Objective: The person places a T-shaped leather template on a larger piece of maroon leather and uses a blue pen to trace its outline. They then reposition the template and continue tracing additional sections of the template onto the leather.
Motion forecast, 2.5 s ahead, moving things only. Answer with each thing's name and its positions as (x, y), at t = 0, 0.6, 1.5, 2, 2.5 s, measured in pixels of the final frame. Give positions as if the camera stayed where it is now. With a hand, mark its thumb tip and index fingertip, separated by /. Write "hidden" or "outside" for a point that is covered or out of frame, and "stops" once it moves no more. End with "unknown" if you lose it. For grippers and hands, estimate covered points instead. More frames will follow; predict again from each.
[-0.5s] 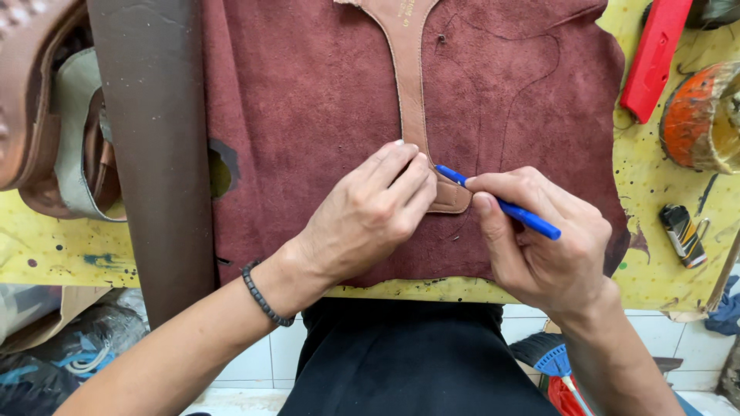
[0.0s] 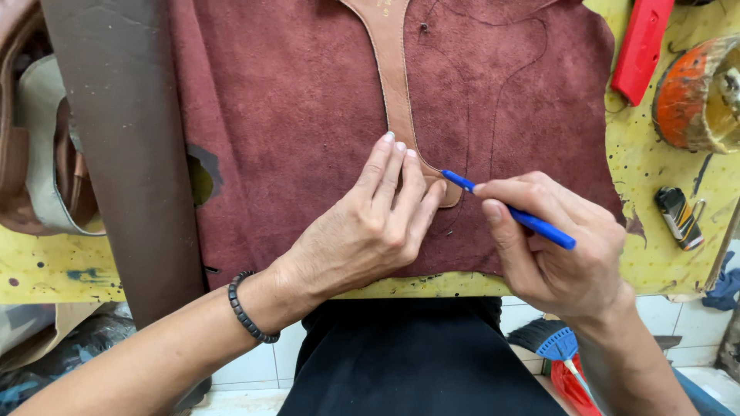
blue pen: (509, 209) (528, 230) (484, 257) (440, 263) (418, 271)
left hand: (429, 199)/(429, 172) (433, 198)/(455, 185) (409, 202)/(433, 196) (391, 211)/(417, 206) (376, 216)/(397, 202)
right hand: (491, 200)/(482, 196) (513, 218)/(502, 215) (470, 241)/(467, 240) (421, 251)/(420, 241) (401, 264)/(396, 252)

